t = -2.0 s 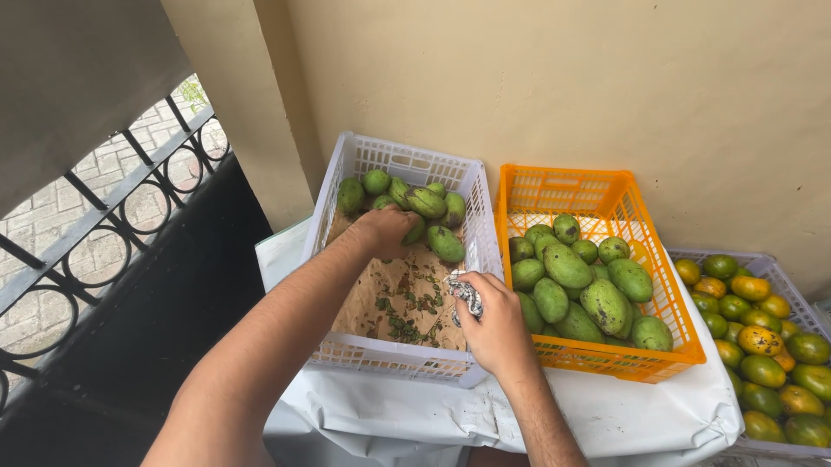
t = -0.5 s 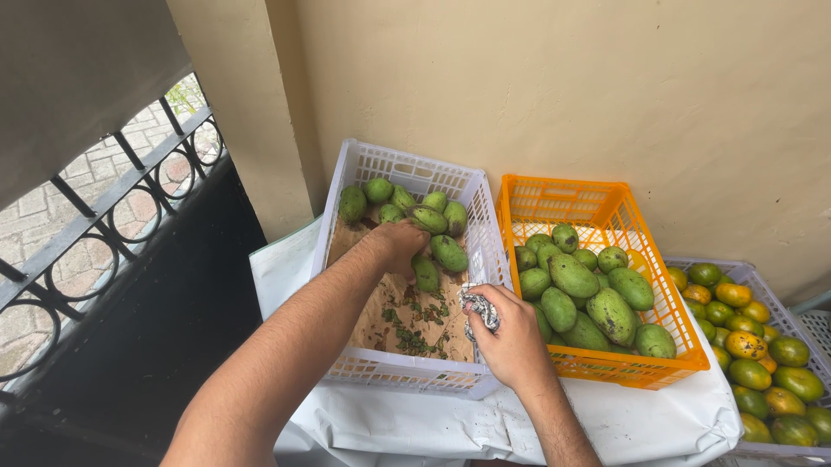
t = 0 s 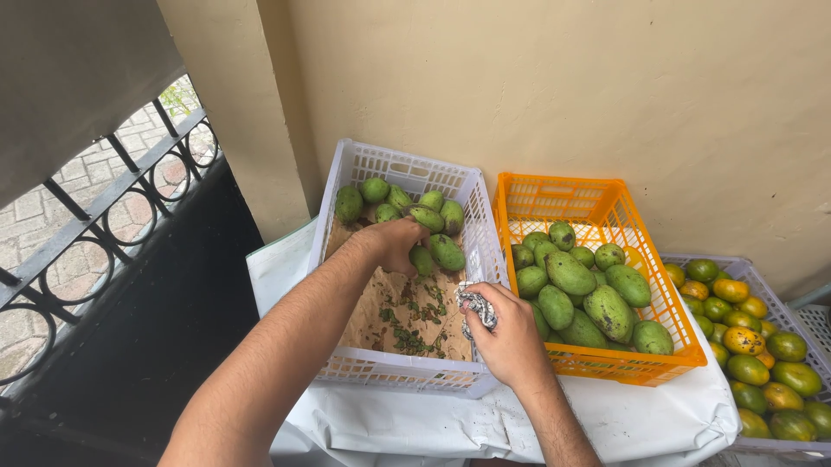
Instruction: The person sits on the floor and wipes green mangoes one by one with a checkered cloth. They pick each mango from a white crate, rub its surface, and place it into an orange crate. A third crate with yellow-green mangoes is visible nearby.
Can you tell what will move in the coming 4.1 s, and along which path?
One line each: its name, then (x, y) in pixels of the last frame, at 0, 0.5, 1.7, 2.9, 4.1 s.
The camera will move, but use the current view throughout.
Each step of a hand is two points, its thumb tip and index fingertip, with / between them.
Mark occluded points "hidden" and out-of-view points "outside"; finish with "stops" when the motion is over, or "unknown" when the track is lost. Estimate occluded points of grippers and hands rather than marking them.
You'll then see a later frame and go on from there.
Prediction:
green mango: (421, 259) (418, 231) (377, 255) (389, 280) (388, 284)
black-and-white checkered cloth: (475, 307) (473, 305) (477, 308) (421, 270) (421, 290)
left hand: (412, 279)/(425, 250) (432, 241)/(413, 205) (389, 274)/(377, 230) (391, 284)/(399, 255) (385, 273)/(387, 297)
right hand: (467, 307)/(464, 296) (466, 308)/(463, 295) (469, 312)/(465, 295) (433, 283)/(420, 239) (435, 306)/(408, 259)

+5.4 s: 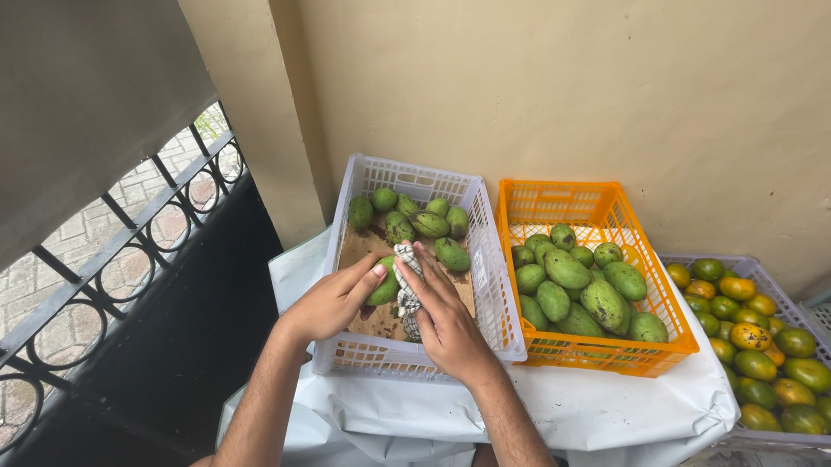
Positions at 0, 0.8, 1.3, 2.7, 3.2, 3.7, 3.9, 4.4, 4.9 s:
black-and-white checkered cloth: (408, 282) (427, 275) (421, 279) (425, 282) (426, 281) (421, 285) stops
right hand: (422, 302)/(392, 252) (438, 293)/(419, 240) (434, 296)/(411, 241) (438, 293)/(418, 247) (436, 296)/(421, 242) (433, 299)/(414, 241) (425, 305)/(399, 249) (426, 309)/(393, 258) (429, 307)/(402, 253)

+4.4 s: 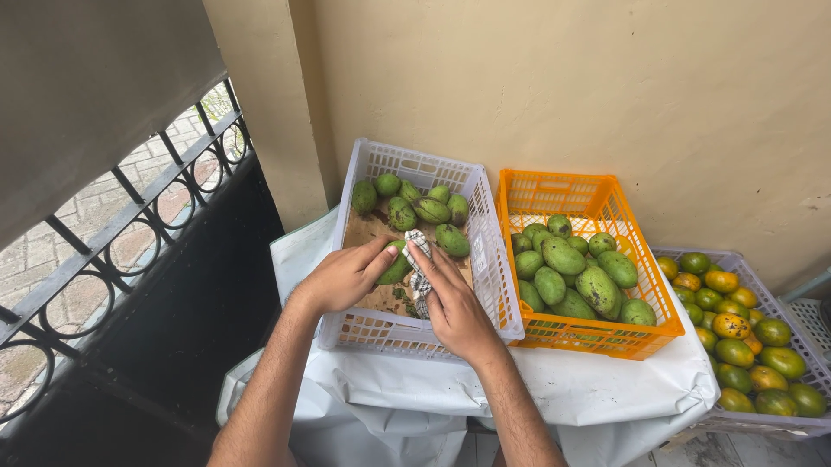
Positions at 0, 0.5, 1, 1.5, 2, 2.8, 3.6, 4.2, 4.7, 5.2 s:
green mango: (396, 262) (398, 261) (397, 263) (400, 265) (397, 261) (395, 261) (392, 250) (398, 259) (404, 269) (406, 276)
black-and-white checkered cloth: (419, 266) (424, 264) (433, 262) (435, 265) (428, 262) (428, 264) (432, 260) (434, 259) (438, 262) (436, 275)
left hand: (390, 249)/(397, 254) (390, 249)/(396, 255) (390, 250)/(395, 259) (395, 254)/(397, 253) (400, 250)/(400, 244) (391, 240)/(397, 253) (382, 236)/(390, 230) (405, 258)/(400, 237) (406, 293)/(408, 249) (413, 278)/(410, 255)
right hand: (433, 286)/(403, 237) (436, 285)/(413, 231) (444, 285)/(425, 227) (445, 288)/(433, 229) (442, 287)/(415, 229) (449, 292)/(417, 236) (448, 290)/(424, 235) (448, 291)/(428, 227) (452, 294)/(429, 233) (421, 300)/(417, 237)

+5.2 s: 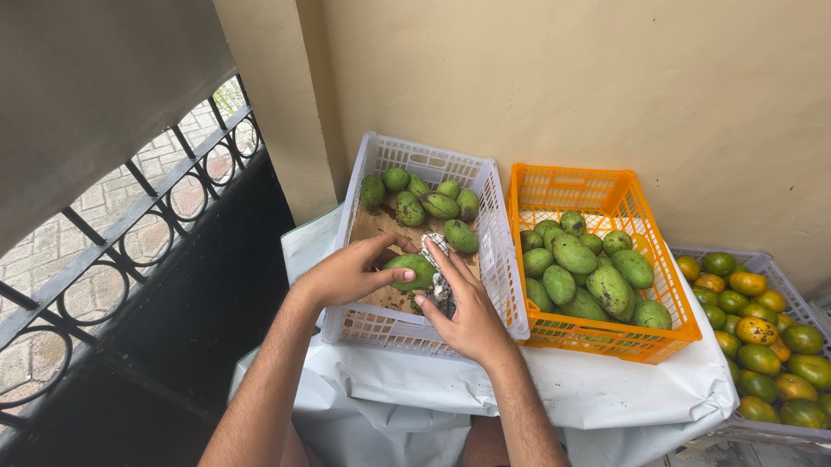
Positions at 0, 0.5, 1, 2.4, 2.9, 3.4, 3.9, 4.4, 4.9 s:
right hand: (423, 297)/(420, 233) (417, 297)/(420, 235) (399, 313)/(407, 243) (403, 311)/(409, 245) (406, 301)/(425, 244) (406, 299)/(423, 240) (408, 300)/(424, 240) stops

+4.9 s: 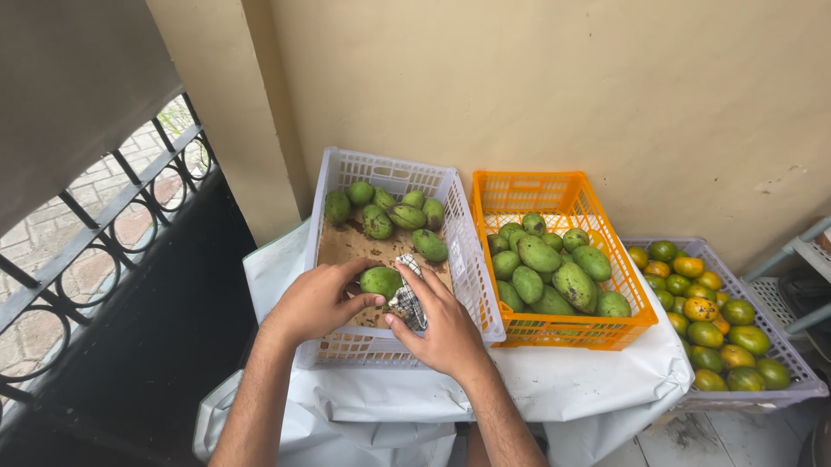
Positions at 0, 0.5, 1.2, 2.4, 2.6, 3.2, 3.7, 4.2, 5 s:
right hand: (389, 318)/(395, 261) (391, 316)/(397, 261) (391, 316)/(396, 261) (391, 318)/(395, 263) (391, 316)/(394, 262) (391, 318)/(395, 263) (388, 320)/(392, 264) (406, 314)/(408, 251) (419, 276)/(397, 250)

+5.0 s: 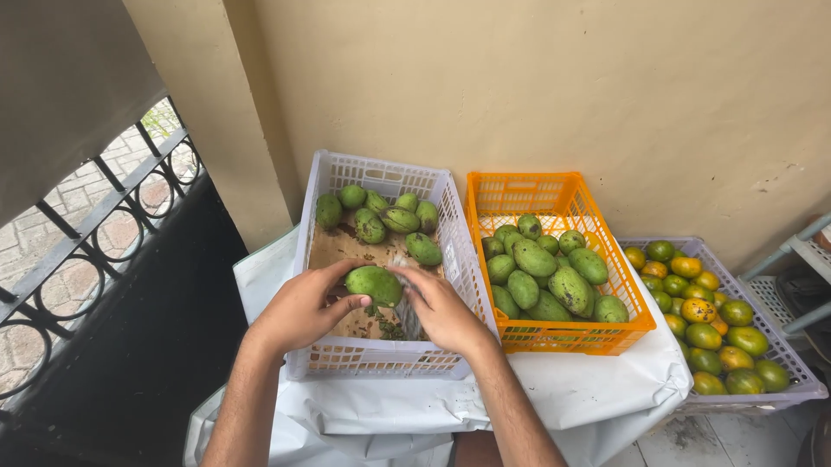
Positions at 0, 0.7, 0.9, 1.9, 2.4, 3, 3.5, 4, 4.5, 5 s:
black-and-white checkered cloth: (406, 296) (407, 292) (417, 285) (407, 284) (404, 293) (407, 306) (407, 308) (417, 299) (429, 293) (404, 299)
left hand: (369, 299)/(362, 265) (372, 310)/(368, 276) (371, 310)/(366, 276) (374, 310)/(368, 274) (372, 308)/(368, 274) (371, 317)/(377, 268) (371, 310)/(367, 272) (374, 290)/(364, 297) (374, 286)/(363, 295) (381, 295)/(368, 264)
right hand: (410, 289)/(388, 262) (428, 297)/(388, 293) (440, 290)/(398, 284) (404, 302)/(393, 271) (401, 301)/(379, 271) (393, 312)/(387, 274) (393, 334)/(389, 275) (396, 326)/(396, 272) (407, 314)/(417, 267) (389, 313)/(388, 270)

